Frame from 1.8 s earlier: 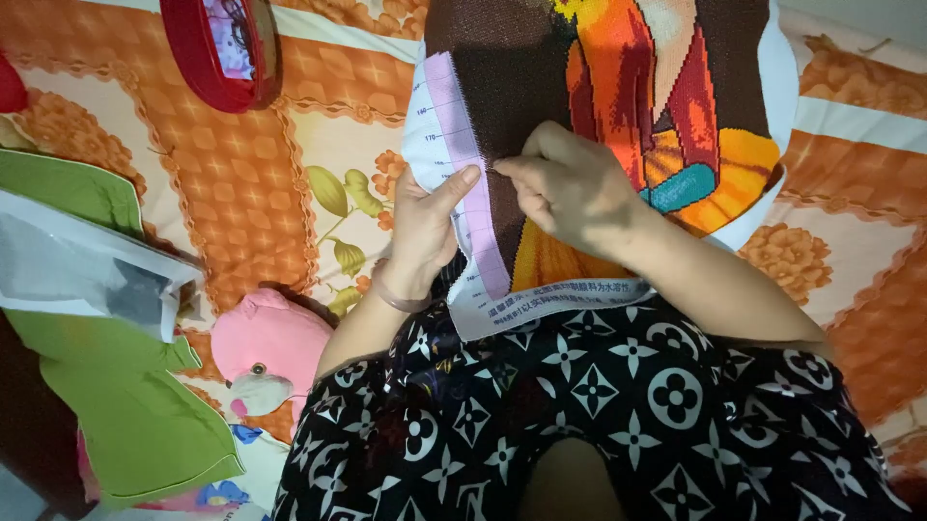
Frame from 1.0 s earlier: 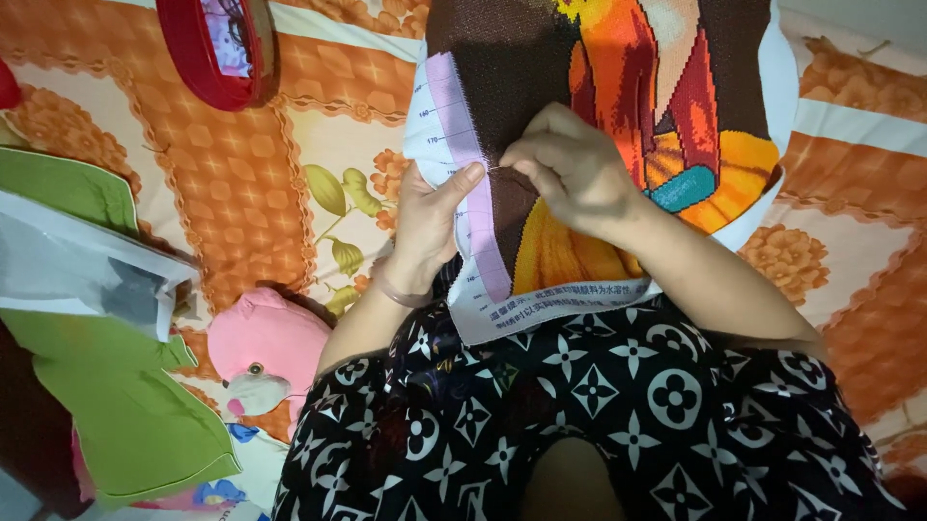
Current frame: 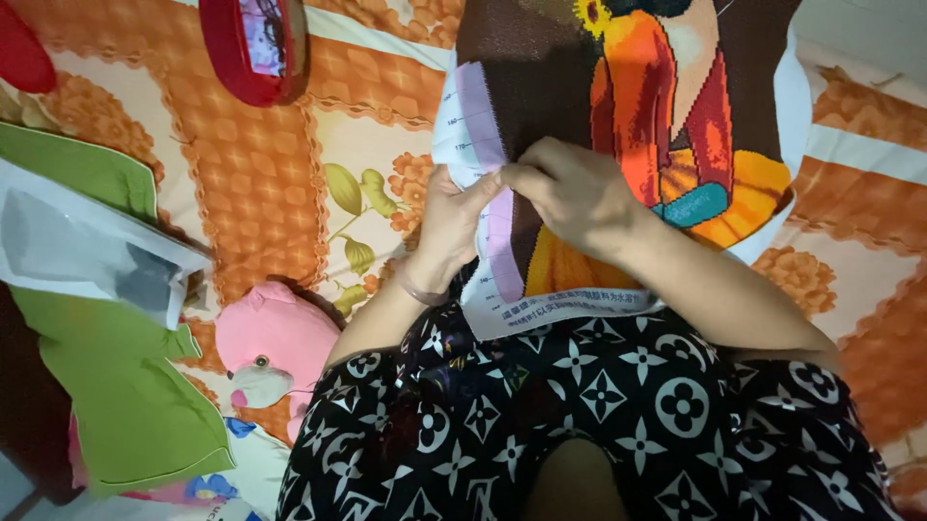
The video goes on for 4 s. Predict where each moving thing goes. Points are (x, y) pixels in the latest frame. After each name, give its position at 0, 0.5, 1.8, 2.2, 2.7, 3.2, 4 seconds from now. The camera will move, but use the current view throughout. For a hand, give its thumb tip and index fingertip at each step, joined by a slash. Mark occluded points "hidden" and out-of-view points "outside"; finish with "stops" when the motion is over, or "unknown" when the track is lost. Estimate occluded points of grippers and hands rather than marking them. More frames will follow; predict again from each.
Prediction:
right hand: (521, 169)/(512, 171) (744, 392)/(775, 419) (535, 173)/(531, 174) (539, 161)/(526, 171) (539, 159)/(527, 163) (513, 175)/(505, 172) (845, 274)/(790, 299)

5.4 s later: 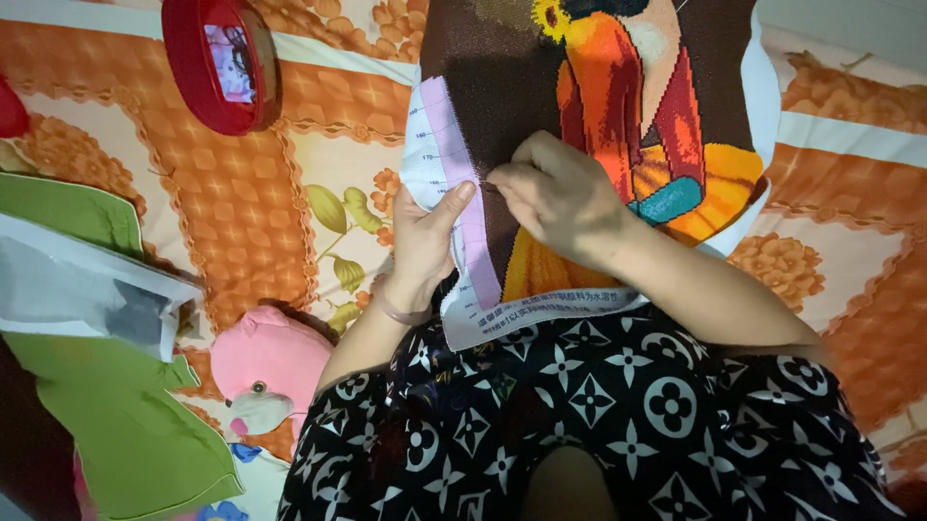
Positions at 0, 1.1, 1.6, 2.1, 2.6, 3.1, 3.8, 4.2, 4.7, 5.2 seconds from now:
right hand: (503, 177)/(497, 174) (501, 165)/(495, 170) (636, 161)/(596, 136) (526, 208)/(522, 215) (506, 167)/(494, 172) (501, 170)/(493, 170) (501, 161)/(492, 169) (483, 181)/(477, 182) (604, 149)/(582, 154) (503, 162)/(494, 172)

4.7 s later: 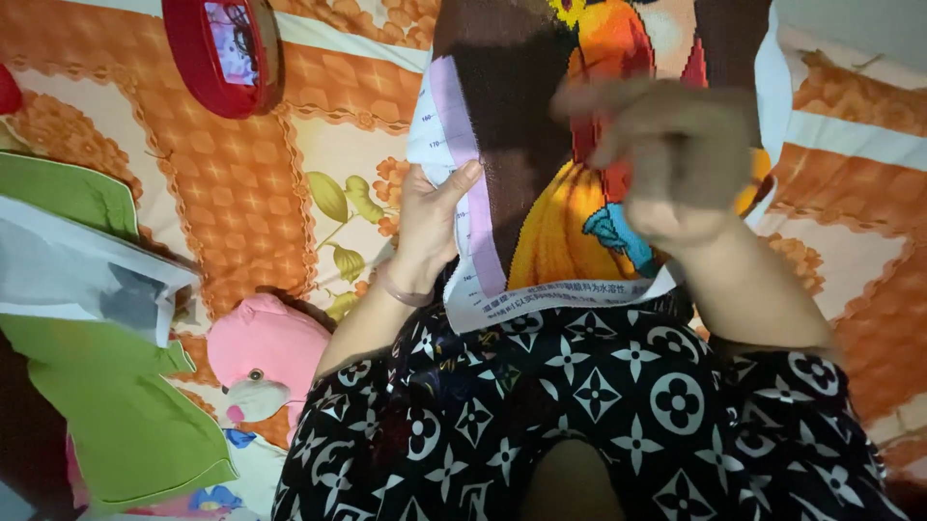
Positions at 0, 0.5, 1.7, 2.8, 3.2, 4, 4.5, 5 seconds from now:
left hand: (478, 163)/(470, 140) (482, 149)/(460, 147) (479, 165)/(476, 148) (472, 158)/(456, 150) (477, 153)/(450, 152) (476, 150)/(452, 146) (476, 160)/(470, 153) (477, 163)/(472, 150)
right hand: (625, 139)/(602, 143) (514, 151)/(504, 161) (513, 152)/(502, 156) (598, 266)/(585, 275) (511, 158)/(502, 164) (505, 140)/(496, 154) (517, 145)/(499, 152) (508, 149)/(499, 153)

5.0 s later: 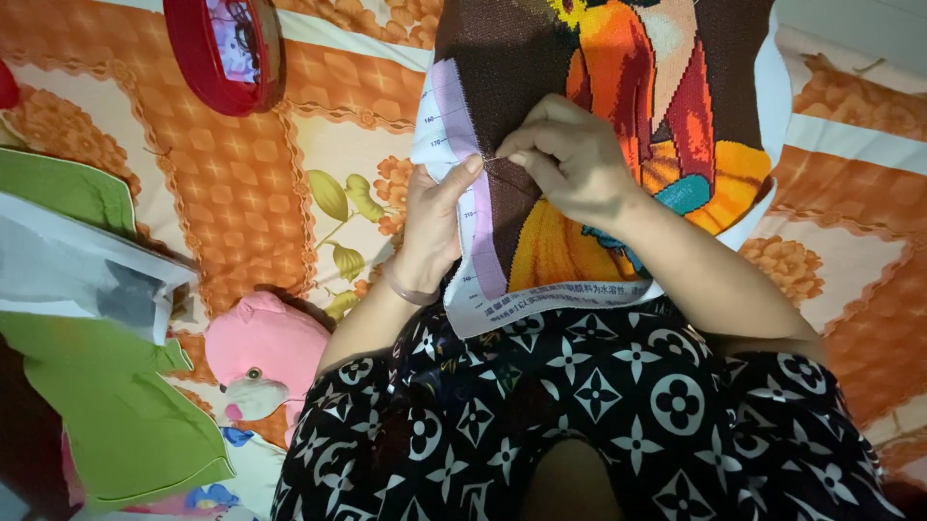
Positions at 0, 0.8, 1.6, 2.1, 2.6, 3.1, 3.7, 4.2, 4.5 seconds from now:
left hand: (479, 162)/(474, 149) (479, 158)/(461, 152) (481, 157)/(456, 156) (473, 166)/(454, 154) (474, 170)/(468, 161) (477, 168)/(470, 161) (473, 159)/(452, 152) (469, 160)/(447, 145) (463, 166)/(444, 135)
right hand: (511, 148)/(502, 152) (563, 120)/(537, 137) (508, 155)/(503, 160) (507, 149)/(499, 152) (503, 136)/(493, 151) (499, 138)/(495, 152) (485, 174)/(479, 168) (585, 185)/(559, 188) (750, 238)/(753, 232)

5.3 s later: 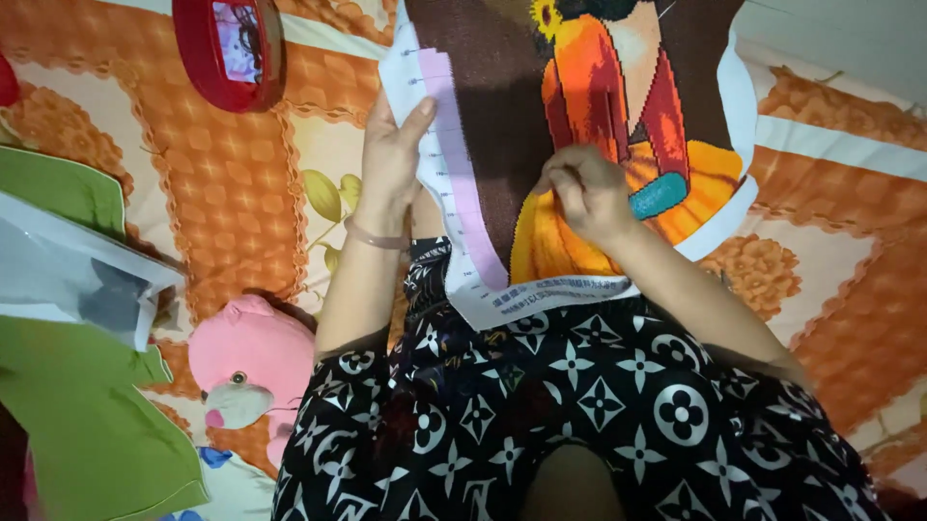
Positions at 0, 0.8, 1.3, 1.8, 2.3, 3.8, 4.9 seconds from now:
cross-stitch canvas with figure in orange: (575, 149) (591, 174) (603, 172) (586, 153) (592, 149) (580, 121) (579, 126)
sewing needle with dark thread: (540, 184) (568, 214) hidden hidden hidden (494, 144) (493, 145)
left hand: (431, 101)/(422, 72) (481, 199)/(466, 158) (482, 192)/(474, 177) (472, 162)/(442, 105) (476, 170)/(467, 157) (488, 146)/(465, 128) (486, 155)/(465, 136)
right hand: (559, 169)/(549, 172) (606, 193)/(595, 194) (757, 119)/(767, 112) unknown

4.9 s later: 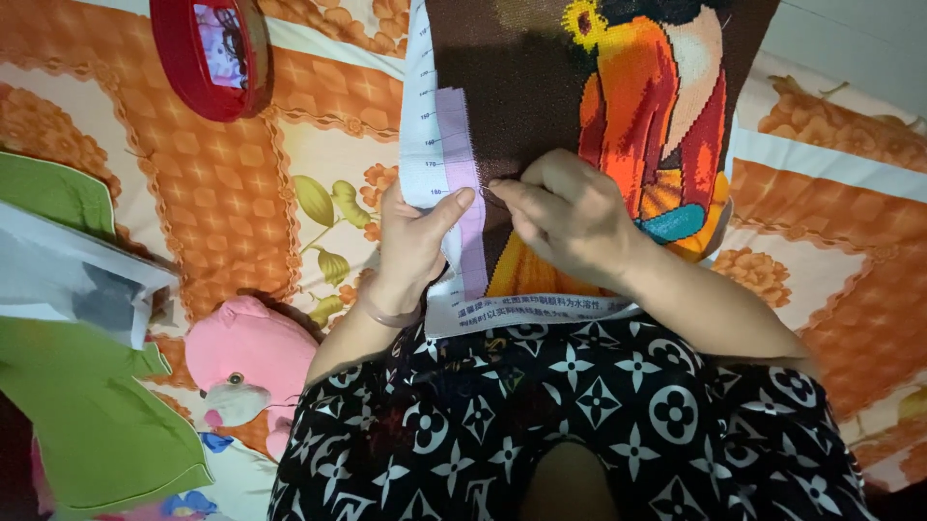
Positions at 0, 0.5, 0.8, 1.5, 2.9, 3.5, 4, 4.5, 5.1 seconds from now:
cross-stitch canvas with figure in orange: (574, 164) (576, 165) (577, 167) (582, 167) (584, 167) (583, 165) (578, 167) (595, 170) (585, 173)
sewing needle with dark thread: (485, 187) (488, 187) (492, 188) (496, 191) (499, 194) (495, 195) hidden hidden (517, 192)
left hand: (479, 189)/(457, 169) (478, 189)/(456, 171) (476, 183)/(459, 175) (485, 190)/(470, 183) (488, 199)/(475, 196) (487, 190)/(465, 178) (491, 212)/(478, 174) (508, 210)/(494, 188) (490, 190)/(476, 175)
right hand: (518, 191)/(502, 187) (513, 181)/(502, 186) (518, 173)/(505, 182) (517, 177)/(509, 182) (522, 178)/(510, 184) (512, 180)/(493, 184) (574, 179)/(559, 180) (618, 283)/(615, 294) (543, 192)/(533, 189)

